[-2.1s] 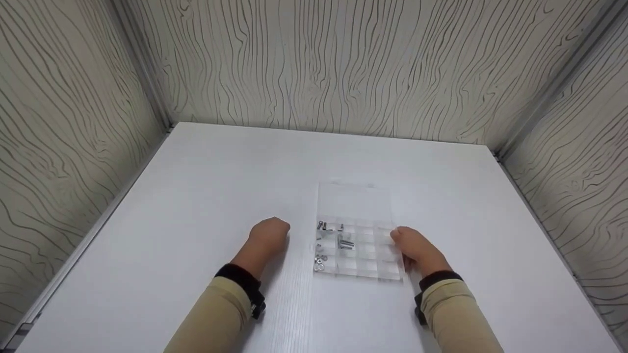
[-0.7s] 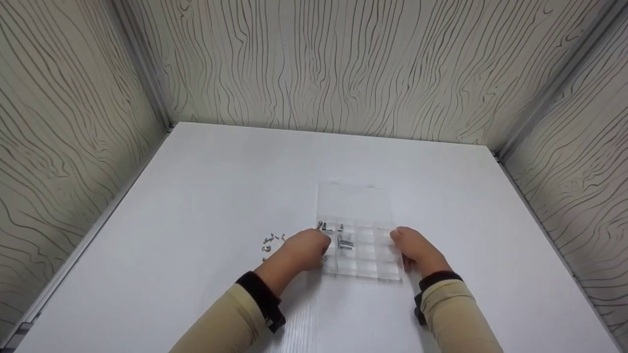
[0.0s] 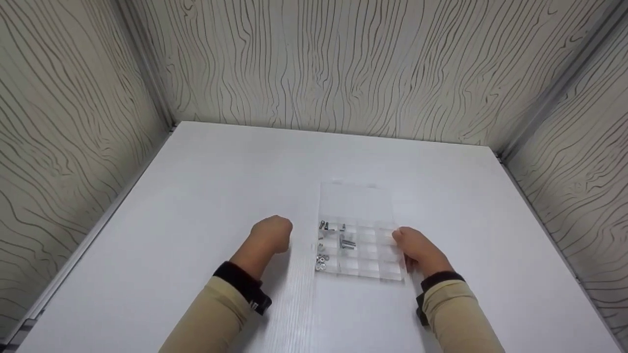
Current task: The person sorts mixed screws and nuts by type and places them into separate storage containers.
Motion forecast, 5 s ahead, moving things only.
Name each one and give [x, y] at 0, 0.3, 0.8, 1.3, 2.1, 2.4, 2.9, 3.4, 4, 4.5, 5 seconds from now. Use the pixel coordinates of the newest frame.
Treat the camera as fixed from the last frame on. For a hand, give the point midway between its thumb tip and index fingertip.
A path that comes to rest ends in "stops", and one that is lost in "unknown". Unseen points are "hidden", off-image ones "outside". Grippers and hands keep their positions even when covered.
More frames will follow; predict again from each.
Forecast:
left hand: [289, 249] [279, 256] [278, 256] [288, 255] [347, 234] [349, 235] [340, 232] [301, 230] [294, 243] [295, 242] [318, 238]

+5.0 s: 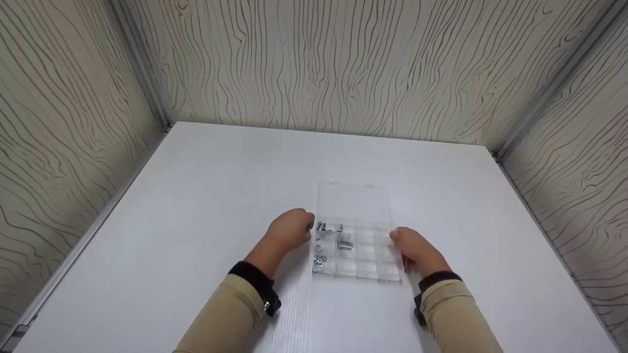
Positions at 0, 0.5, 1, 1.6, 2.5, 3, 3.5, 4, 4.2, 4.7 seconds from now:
left hand: [315, 239] [328, 247] [313, 232] [290, 239] [308, 239] [325, 244] [305, 239] [283, 244] [283, 242] [301, 238]

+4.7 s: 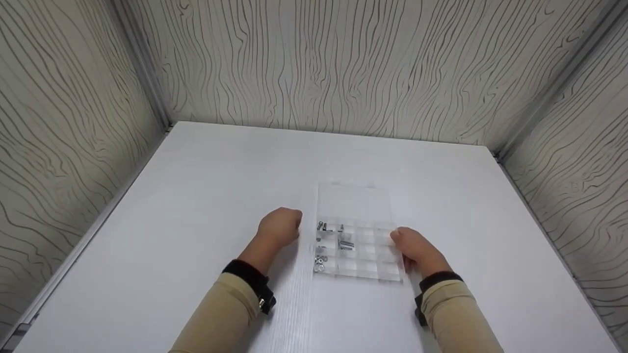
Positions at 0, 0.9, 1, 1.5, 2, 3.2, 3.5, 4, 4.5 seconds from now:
left hand: [302, 238] [319, 245] [313, 243] [283, 235] [275, 239] [323, 257] [319, 254] [291, 240] [275, 248]

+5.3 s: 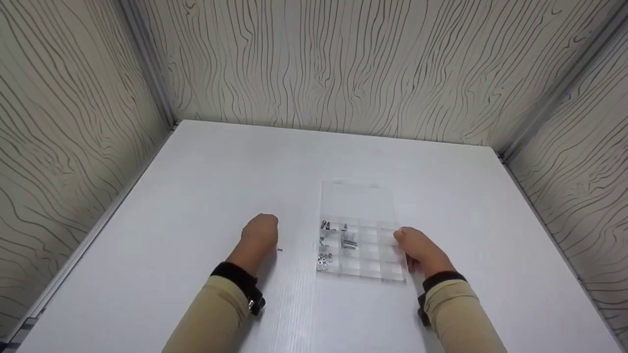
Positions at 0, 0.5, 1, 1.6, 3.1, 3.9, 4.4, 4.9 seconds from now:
left hand: [279, 238] [277, 239] [274, 238] [293, 243] [292, 230] [276, 240] [279, 242] [303, 238]

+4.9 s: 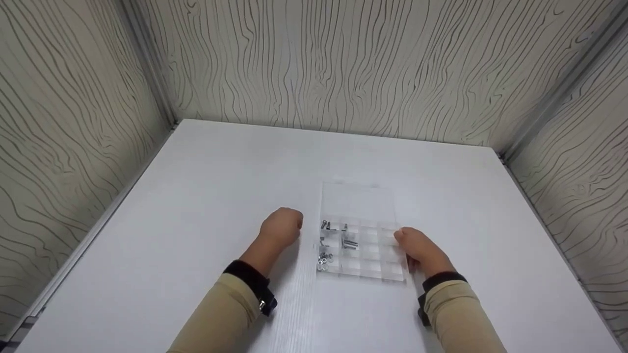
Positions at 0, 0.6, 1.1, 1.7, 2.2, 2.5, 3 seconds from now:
left hand: [304, 238] [352, 262] [347, 264] [285, 238] [280, 242] [282, 237] [317, 244]

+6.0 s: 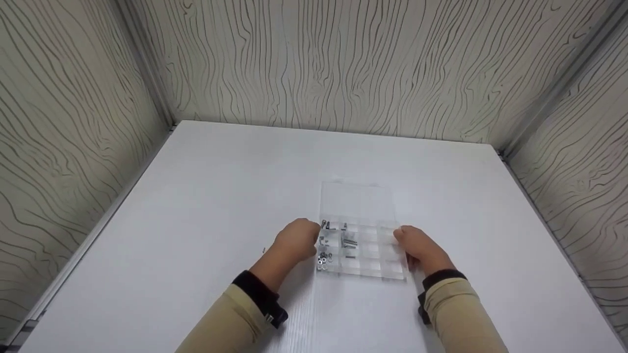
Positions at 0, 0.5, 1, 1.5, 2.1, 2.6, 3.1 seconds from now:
left hand: [318, 256] [332, 263] [302, 249] [273, 250] [277, 247] [307, 245] [332, 244]

